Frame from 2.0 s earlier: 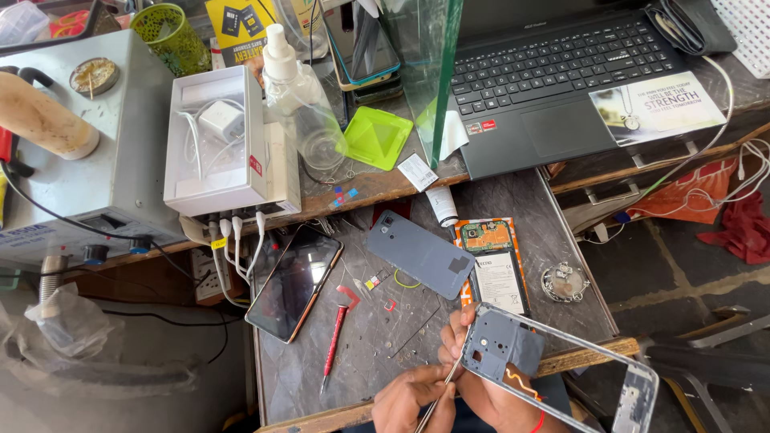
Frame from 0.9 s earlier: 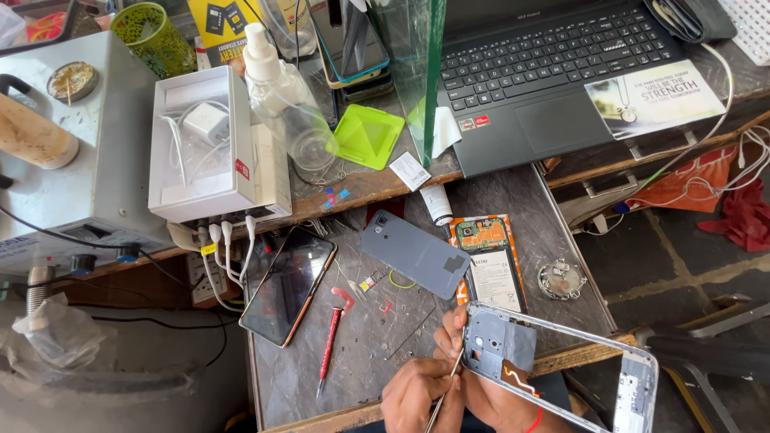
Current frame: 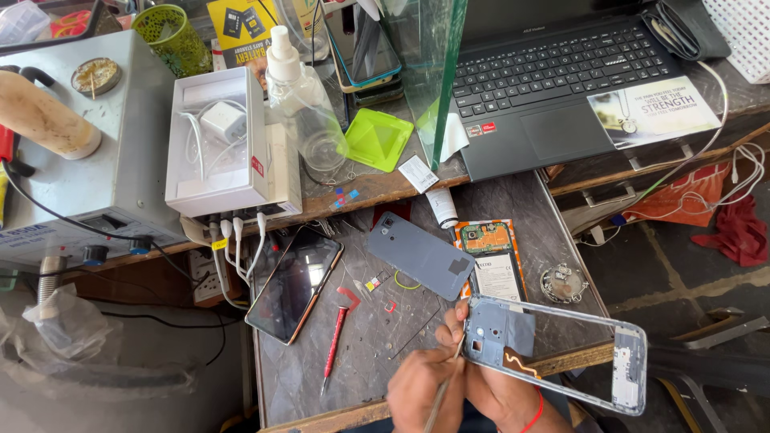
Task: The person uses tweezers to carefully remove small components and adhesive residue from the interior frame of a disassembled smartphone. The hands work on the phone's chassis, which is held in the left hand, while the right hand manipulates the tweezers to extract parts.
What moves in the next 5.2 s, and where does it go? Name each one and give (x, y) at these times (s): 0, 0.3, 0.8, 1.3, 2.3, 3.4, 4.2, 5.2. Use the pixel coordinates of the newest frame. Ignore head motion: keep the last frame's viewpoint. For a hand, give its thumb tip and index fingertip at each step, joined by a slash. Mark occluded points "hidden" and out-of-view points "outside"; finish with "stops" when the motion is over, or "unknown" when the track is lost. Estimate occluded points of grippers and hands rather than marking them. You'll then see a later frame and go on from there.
gray smartphone chassis frame: (555, 355) (550, 359) (557, 363) (560, 361) (561, 355) (561, 365) (559, 382) (561, 372)
left hand: (464, 355)/(453, 364) (456, 363)/(441, 376) (467, 357)/(453, 367) (469, 358)/(466, 355) (468, 350)/(467, 353) (468, 354)/(456, 363) (449, 359)/(438, 359) (435, 373)/(439, 347)
right hand: (475, 306)/(463, 319) (470, 321)/(464, 320) (473, 319)/(466, 324) (483, 311)/(473, 315) (481, 313)/(472, 328) (479, 322)/(470, 324) (487, 350)/(454, 332) (483, 350)/(453, 341)

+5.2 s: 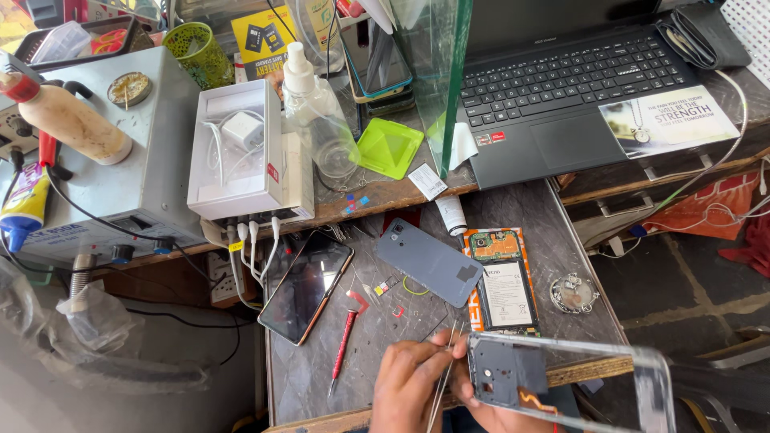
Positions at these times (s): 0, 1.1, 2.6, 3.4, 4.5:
gray smartphone chassis frame: (568, 384) (562, 347) (566, 371) (568, 379) (563, 381)
metal tweezers: (443, 380) (453, 374) (460, 388) stops
left hand: (441, 379)/(445, 354) (449, 409)/(443, 373) (462, 379)/(449, 395) (461, 388)/(446, 402) (459, 389)/(450, 400)
right hand: (489, 358)/(460, 349) (482, 345)/(459, 342) (485, 337)/(470, 331) (489, 335)/(477, 332) (478, 341)/(472, 330)

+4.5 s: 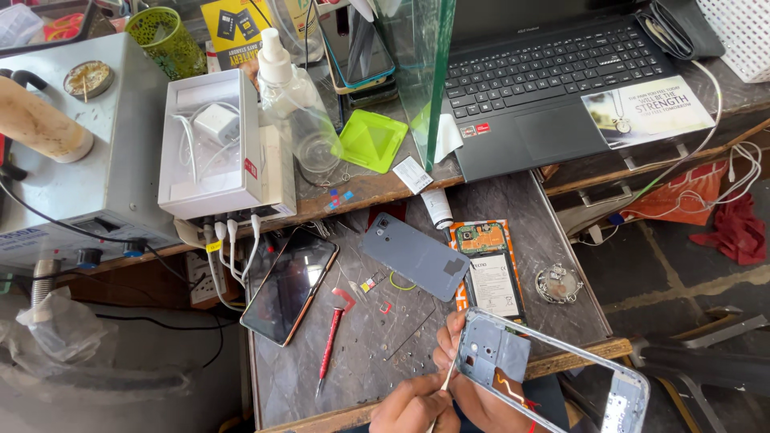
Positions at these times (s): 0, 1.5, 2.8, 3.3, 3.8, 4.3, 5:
left hand: (447, 387)/(439, 399) (450, 389)/(440, 397) (451, 380)/(439, 385) (453, 377)/(441, 380) (451, 382)/(443, 385) (454, 372)/(441, 374) (459, 384)/(440, 369)

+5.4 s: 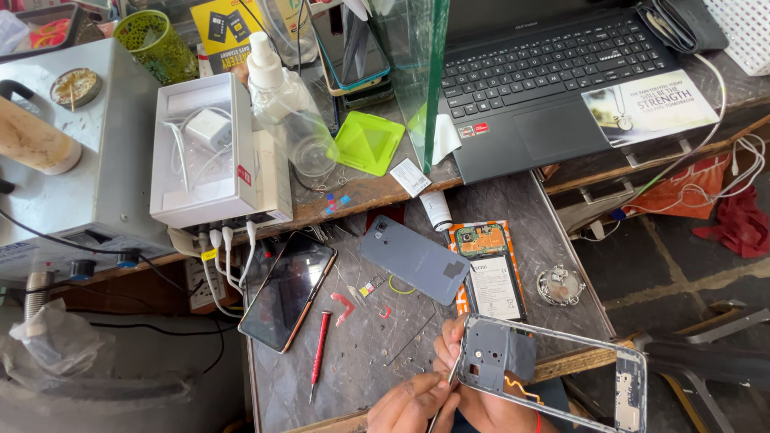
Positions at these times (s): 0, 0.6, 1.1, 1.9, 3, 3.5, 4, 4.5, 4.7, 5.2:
gray smartphone chassis frame: (551, 374) (556, 372) (555, 370) (548, 363) (554, 377) (555, 378) (552, 382) (551, 384) (552, 388) (553, 396)
metal tweezers: (444, 396) (448, 394) (454, 389) (429, 382) (449, 389) (457, 392) (438, 383) (442, 392) (430, 393) (444, 386)
left hand: (458, 389)/(442, 388) (462, 377)/(447, 387) (463, 374)/(453, 379) (449, 364)/(436, 364) (460, 376)/(446, 385) (467, 372)/(456, 378) (459, 362)/(446, 363) (454, 377)/(442, 383) (444, 370)/(436, 378) (457, 367)/(445, 380)
right hand: (468, 335)/(456, 341) (465, 334)/(462, 353) (465, 335)/(463, 352) (471, 328)/(459, 338) (470, 341)/(459, 349) (469, 339)/(463, 349) (468, 344)/(458, 341) (470, 356)/(455, 350) (471, 365)/(457, 354) (489, 348)/(458, 349)

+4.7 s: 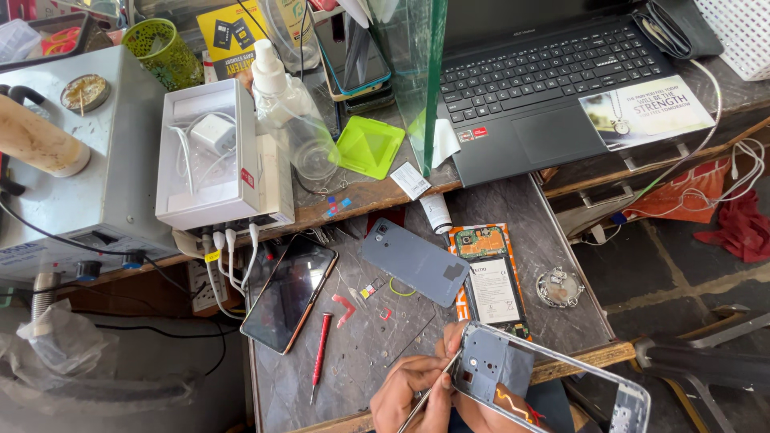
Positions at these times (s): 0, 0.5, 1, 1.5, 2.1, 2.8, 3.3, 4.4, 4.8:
metal tweezers: (430, 392) (444, 385) (428, 390) (442, 395) (454, 395) (438, 396) (451, 395) (423, 386) (439, 395)
left hand: (444, 369)/(436, 377) (457, 367)/(445, 379) (440, 372)/(430, 381) (456, 378)/(443, 386) (465, 371)/(456, 378) (453, 377)/(438, 387) (463, 374)/(451, 385) (446, 363)/(439, 366) (458, 372)/(442, 379)
right hand: (471, 365)/(456, 354) (489, 347)/(458, 349) (469, 359)/(455, 352) (474, 351)/(456, 357) (477, 348)/(457, 355) (468, 351)/(455, 354) (468, 354)/(459, 356) (474, 337)/(457, 335) (479, 342)/(458, 343)

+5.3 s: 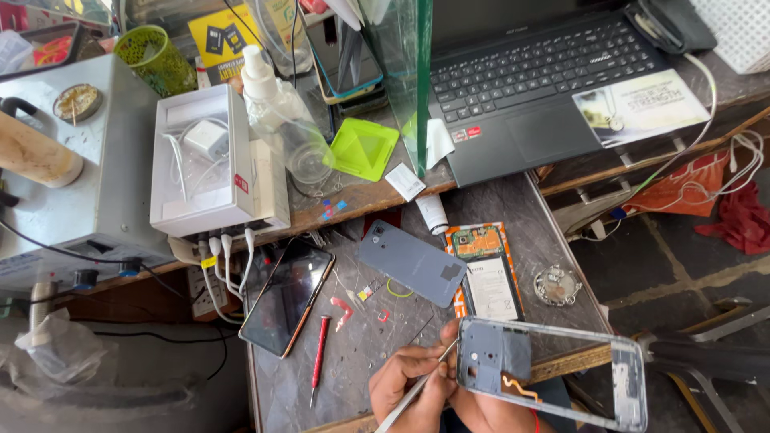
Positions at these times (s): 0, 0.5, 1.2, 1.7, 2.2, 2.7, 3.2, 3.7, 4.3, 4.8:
gray smartphone chassis frame: (551, 373) (551, 373) (552, 375) (550, 375) (548, 379) (548, 383) (548, 400) (553, 378) stops
metal tweezers: (417, 385) (430, 388) (415, 389) (439, 385) (399, 381) (376, 371) (411, 392) (382, 394) (430, 391) (437, 384)
left hand: (443, 365)/(438, 368) (449, 365)/(440, 364) (444, 362)/(439, 367) (454, 357)/(448, 357) (430, 359)/(423, 359) (407, 363)/(395, 358) (437, 368)/(424, 370) (400, 381)/(380, 378) (450, 375)/(434, 380) (452, 362)/(439, 374)
right hand: (473, 349)/(457, 335) (475, 345)/(463, 328) (471, 350)/(457, 344) (476, 332)/(459, 331) (471, 344)/(451, 341) (472, 350)/(453, 351) (497, 351)/(450, 352) (485, 334)/(452, 339) (471, 343)/(444, 324) (474, 338)/(450, 330)

